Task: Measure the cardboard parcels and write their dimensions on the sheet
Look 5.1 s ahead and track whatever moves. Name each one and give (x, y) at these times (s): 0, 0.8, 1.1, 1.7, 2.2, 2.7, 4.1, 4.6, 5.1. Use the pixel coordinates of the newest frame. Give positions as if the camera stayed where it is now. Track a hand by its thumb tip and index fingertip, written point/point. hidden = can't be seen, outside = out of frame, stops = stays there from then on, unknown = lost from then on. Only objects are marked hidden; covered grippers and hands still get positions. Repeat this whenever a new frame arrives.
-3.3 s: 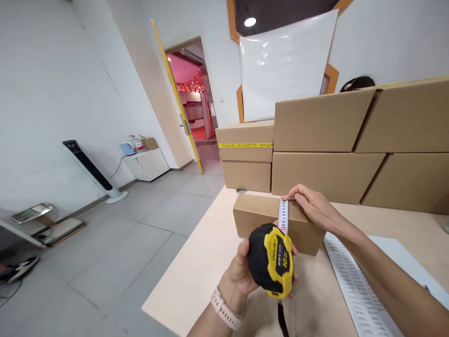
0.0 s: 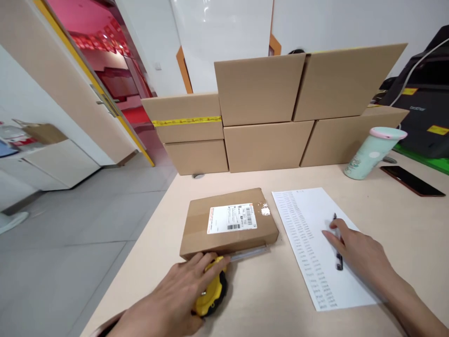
yellow and black tape measure: (211, 288) (203, 272) stops
black and clear pen: (337, 242) (343, 230) (356, 240) (355, 231) (352, 232) (353, 232) stops
left hand: (188, 317)/(228, 260) outside/(331, 261) outside/(325, 260) outside/(324, 260) outside/(324, 260) outside/(324, 260) outside/(325, 260) outside/(325, 260) outside/(325, 259)
right hand: (329, 230)/(333, 231) (331, 216)/(316, 219) (313, 225)/(318, 229) (314, 226)/(332, 239) (313, 228)/(329, 240) (315, 229)/(329, 240) (317, 229)/(332, 238) stops

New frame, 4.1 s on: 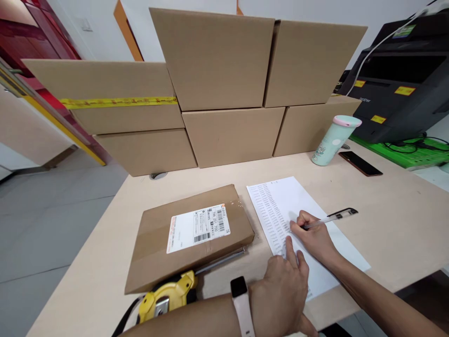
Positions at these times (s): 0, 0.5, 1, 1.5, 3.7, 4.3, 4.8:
yellow and black tape measure: (167, 297) (167, 297) (167, 297) (167, 297) outside (145, 244) (79, 258)
black and clear pen: (325, 220) (326, 220) (326, 221) (327, 220) (293, 225) stops
left hand: (326, 336)/(300, 253) outside/(300, 254) (326, 336)/(300, 252) outside/(300, 252) outside (103, 273)/(112, 246) (38, 251)/(47, 260)
right hand: (292, 222)/(305, 230) (292, 221)/(306, 230) (293, 221)/(306, 229) (293, 221)/(306, 229) (242, 313)/outside (225, 240)/(219, 227) (244, 207)/(239, 202)

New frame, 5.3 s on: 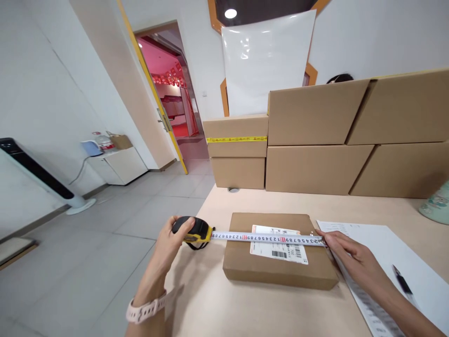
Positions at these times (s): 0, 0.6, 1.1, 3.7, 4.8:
yellow and black tape measure: (193, 231) (193, 232) (192, 231) outside outside
left hand: (193, 216)/(188, 224) (190, 219)/(186, 224) (190, 218)/(185, 222) outside/(309, 323) outside/(292, 310)
right hand: (326, 240)/(313, 235) (322, 241)/(323, 240) (321, 243)/(323, 242) (274, 216)/(271, 219) (275, 216)/(271, 218)

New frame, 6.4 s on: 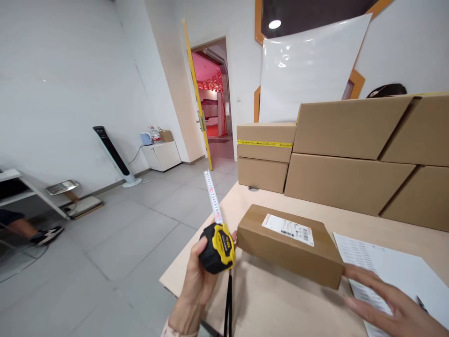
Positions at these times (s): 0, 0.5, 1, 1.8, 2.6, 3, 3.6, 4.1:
small cardboard parcel with shipping label: (289, 243) (271, 228) (275, 231) (290, 209) (290, 204) stops
yellow and black tape measure: (217, 248) (227, 209) (226, 206) (231, 205) (278, 268) (288, 273) (288, 276) (287, 278)
left hand: (205, 235)/(215, 221) (223, 197)/(229, 190) (224, 197)/(230, 193) (226, 192)/(232, 181) (272, 239)/(299, 249) (279, 241)/(311, 246) (277, 245)/(310, 255) (277, 249)/(310, 256)
right hand: (347, 293)/(334, 273) (298, 257)/(296, 235) (298, 284)/(314, 249) (318, 190)/(312, 194) (308, 176)/(293, 182) (301, 178)/(289, 187) (296, 183)/(291, 196) (297, 183)/(293, 195)

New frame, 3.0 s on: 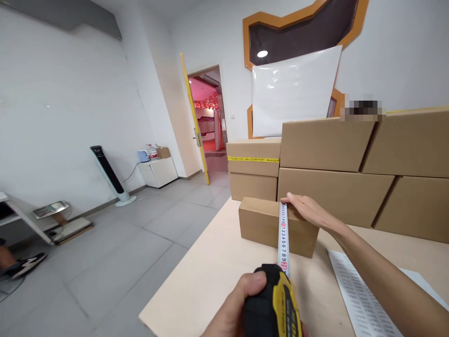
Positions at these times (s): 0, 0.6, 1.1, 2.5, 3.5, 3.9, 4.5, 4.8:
yellow and black tape measure: (272, 303) (274, 307) (271, 310) outside (252, 265) (244, 265) stops
left hand: (257, 268)/(295, 270) (257, 272)/(295, 281) (255, 277)/(294, 282) outside/(261, 290) (251, 276)/(256, 241) outside outside outside
right hand: (287, 194)/(278, 203) (284, 200)/(281, 212) (285, 200)/(283, 212) (397, 311)/(384, 290) outside outside (397, 320)/outside (413, 335)/outside

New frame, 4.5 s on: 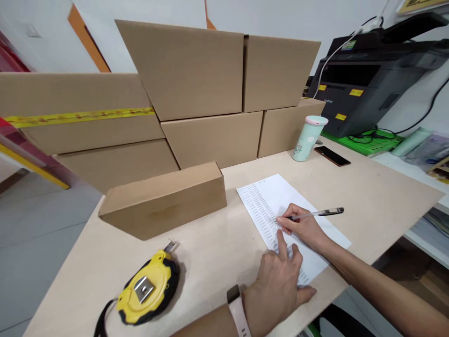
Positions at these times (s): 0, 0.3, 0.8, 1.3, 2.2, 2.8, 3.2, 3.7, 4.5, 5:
right hand: (277, 218)/(287, 221) (283, 218)/(294, 224) (282, 220)/(294, 226) (282, 221)/(294, 227) (282, 220)/(294, 226) (284, 221)/(295, 226) stops

